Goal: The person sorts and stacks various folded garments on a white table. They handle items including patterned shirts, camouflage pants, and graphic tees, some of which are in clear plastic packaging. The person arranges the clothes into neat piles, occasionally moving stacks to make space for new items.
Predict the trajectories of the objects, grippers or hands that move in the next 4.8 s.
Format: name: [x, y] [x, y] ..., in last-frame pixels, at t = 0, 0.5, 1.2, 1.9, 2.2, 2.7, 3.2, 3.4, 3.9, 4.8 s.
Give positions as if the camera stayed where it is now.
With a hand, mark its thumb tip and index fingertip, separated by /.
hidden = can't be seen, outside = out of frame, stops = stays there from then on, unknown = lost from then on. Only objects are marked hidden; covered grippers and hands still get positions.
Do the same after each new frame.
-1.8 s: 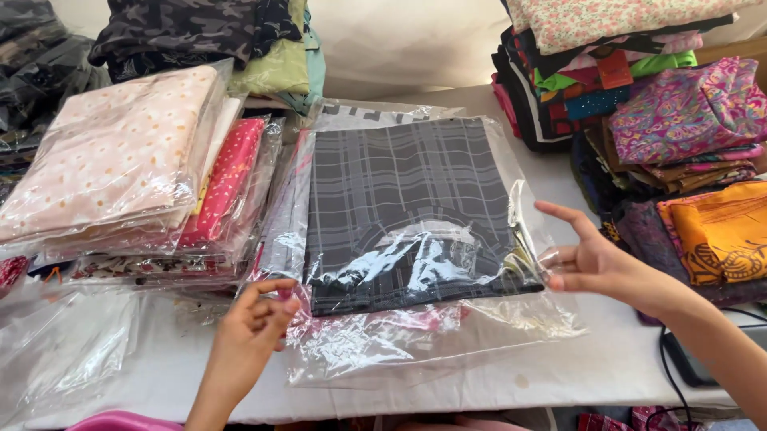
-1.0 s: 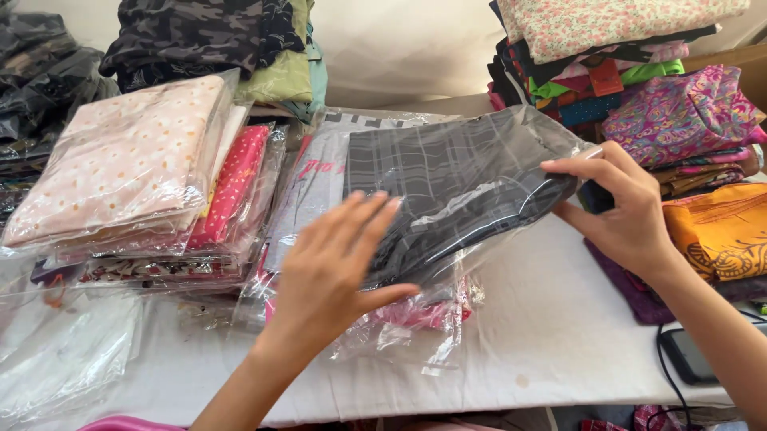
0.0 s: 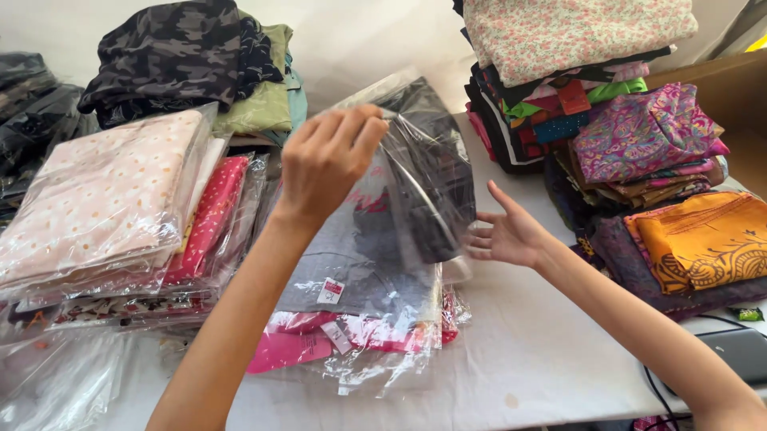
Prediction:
dark plaid garment in clear bag: [425, 168] [396, 52] [414, 141] [398, 132] [398, 132] [398, 132] [398, 132] [398, 132] hidden hidden
bagged grey slogan T-shirt bundle with pink shirts: [357, 257] [357, 257] [357, 257] [348, 243] [363, 241] [360, 258] [382, 281] [385, 300] [373, 163] [407, 153]
left hand: [370, 122]/[368, 129] outside [358, 190]/[333, 153] [365, 241]/[356, 187] [361, 247]/[342, 197] [330, 262]/[295, 209] [285, 389]/[276, 384] [324, 391]/[298, 364] [303, 192]/[273, 167] [380, 104]/[366, 77]
right hand: [493, 184]/[458, 215] [454, 92]/[449, 77] [450, 177]/[472, 167] [428, 114]/[402, 146] [425, 152]/[420, 155] [406, 160]/[407, 147] [472, 193]/[458, 193] [480, 224]/[465, 217] [482, 139]/[469, 127] [457, 167]/[467, 152]

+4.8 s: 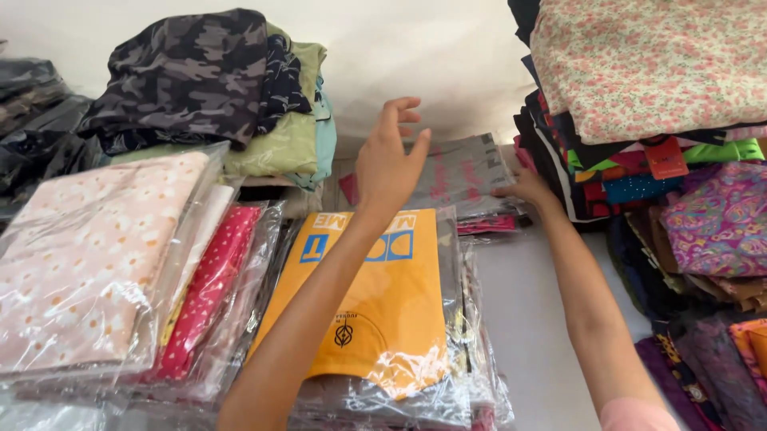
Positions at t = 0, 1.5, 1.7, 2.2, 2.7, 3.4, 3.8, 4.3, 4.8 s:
bagged grey slogan T-shirt bundle with pink shirts: [443, 180] [447, 220] stops
bagged yellow graphic T-shirt bundle: [366, 297] [355, 265] [354, 271] [409, 359] [403, 373] [435, 246] [405, 130] [429, 181] [439, 179]
left hand: [429, 136]/[416, 104] [360, 362]/[376, 326] [357, 376]/[378, 347] outside outside/[365, 429] [357, 293]/[332, 252] [351, 134]/[336, 126] [421, 226]/[401, 186] [389, 202]/[352, 202]
right hand: [494, 195]/[505, 179] [441, 207]/[441, 204] [444, 209]/[442, 215] [549, 285]/[527, 288] [539, 347]/[509, 314] [567, 272]/[550, 202] [472, 149]/[472, 134] [486, 180]/[509, 161] [496, 196]/[512, 180]

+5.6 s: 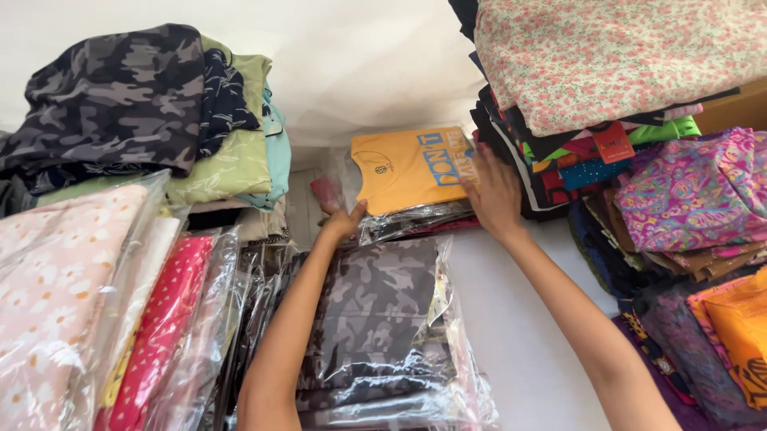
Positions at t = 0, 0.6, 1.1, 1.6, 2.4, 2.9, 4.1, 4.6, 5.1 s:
bagged yellow graphic T-shirt bundle: [410, 174] [485, 179] stops
bagged grey camouflage garment bundle: [374, 321] [374, 321] [374, 321] [374, 321] [385, 357] [405, 331] [401, 260] stops
bagged green camouflage garment bundle: hidden hidden hidden hidden outside outside [348, 411] outside outside
left hand: [365, 202]/[318, 206] outside unknown
right hand: [462, 178]/[476, 152] [414, 267]/[407, 254] [408, 312]/[397, 291] [398, 282]/[394, 259] [449, 293]/[447, 298] [479, 287]/[464, 242] [413, 295]/[423, 256] [395, 291]/[403, 292] [528, 347]/[515, 337]

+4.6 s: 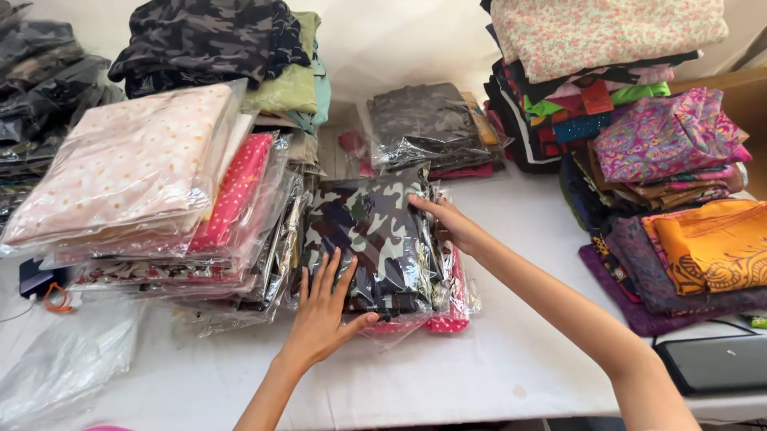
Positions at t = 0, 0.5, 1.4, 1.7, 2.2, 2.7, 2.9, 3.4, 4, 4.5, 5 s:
bagged green camouflage garment bundle: [369, 245] [457, 269] [497, 211] [415, 79] [405, 89] [428, 91] stops
bagged heart-print and pink garment bundle: [413, 321] [413, 321] [413, 321] [413, 321] [413, 321] [413, 321] [406, 249] [410, 262] [432, 280] [454, 299] [472, 301]
left hand: [377, 320]/[352, 258] [351, 315]/[324, 296] [426, 261]/[412, 250] [364, 117]/[351, 118] [374, 139]/[348, 135] [401, 176]/[378, 152] [406, 266]/[397, 229] [425, 369]/[407, 305] [364, 282]/[345, 270] [396, 288]/[405, 296] [406, 290]/[420, 292]
right hand: [412, 202]/[416, 211] [510, 251]/[502, 251] [549, 234]/[533, 221] [460, 114]/[450, 110] [444, 125]/[441, 130] [485, 191]/[478, 190] [448, 236]/[467, 215] [449, 241]/[453, 231] [469, 261]/[490, 241] [489, 266]/[494, 245] [524, 260]/[502, 278]

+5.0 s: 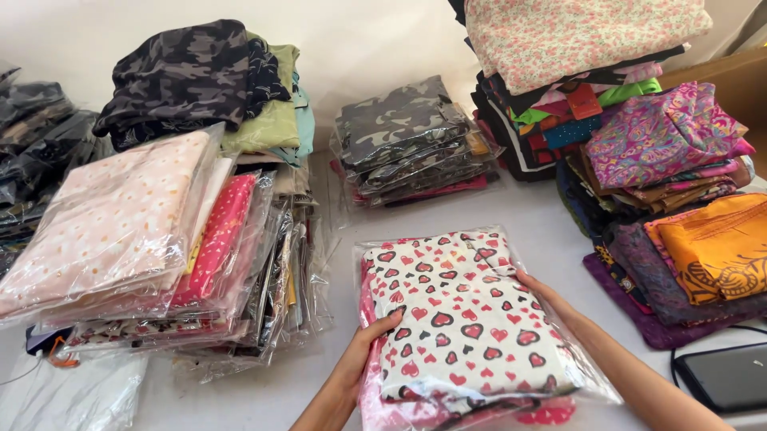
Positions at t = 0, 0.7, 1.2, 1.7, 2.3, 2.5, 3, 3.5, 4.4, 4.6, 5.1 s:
bagged green camouflage garment bundle: [401, 126] [401, 126] [401, 126] [401, 126] [412, 155] [412, 157] [408, 162] [404, 168] stops
bagged heart-print and pink garment bundle: [465, 323] [368, 133] [403, 113] [404, 112] [410, 112] [407, 110] [400, 108] [393, 110] stops
stack of bagged clothes topped with pink daisy print: [138, 249] [138, 249] [138, 249] [138, 249] [138, 249] [138, 249] [138, 249] [138, 249] [138, 249] [138, 249] [155, 252]
left hand: [397, 318]/[414, 317] [307, 234]/[345, 226] [371, 201]/[348, 183] [388, 189]/[341, 162] [413, 196]/[364, 189] [400, 206]/[352, 212] [385, 204]/[361, 200] [401, 255]/[380, 237] [425, 354]/[431, 348] [245, 377]/[237, 365] [190, 350]/[184, 363]
right hand: [519, 274]/[500, 293] [431, 140]/[420, 126] [408, 132]/[443, 128] [470, 161]/[476, 153] [466, 162]/[487, 147] [482, 175]/[504, 164] [463, 180]/[484, 166] [461, 235]/[479, 212] [427, 325]/[420, 305] [346, 290]/[353, 269] [297, 280]/[306, 269]

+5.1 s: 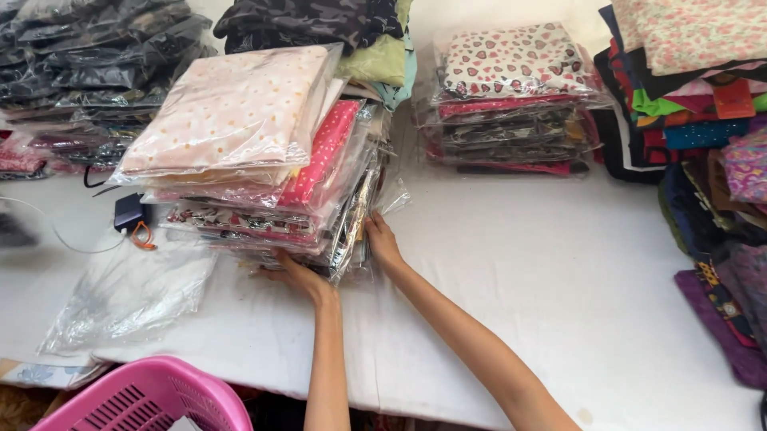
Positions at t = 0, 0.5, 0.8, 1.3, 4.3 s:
right hand: [367, 216]/[374, 210] [381, 182]/[406, 167] [371, 194]/[391, 177] [383, 199]/[401, 184] [500, 280]/[502, 247]

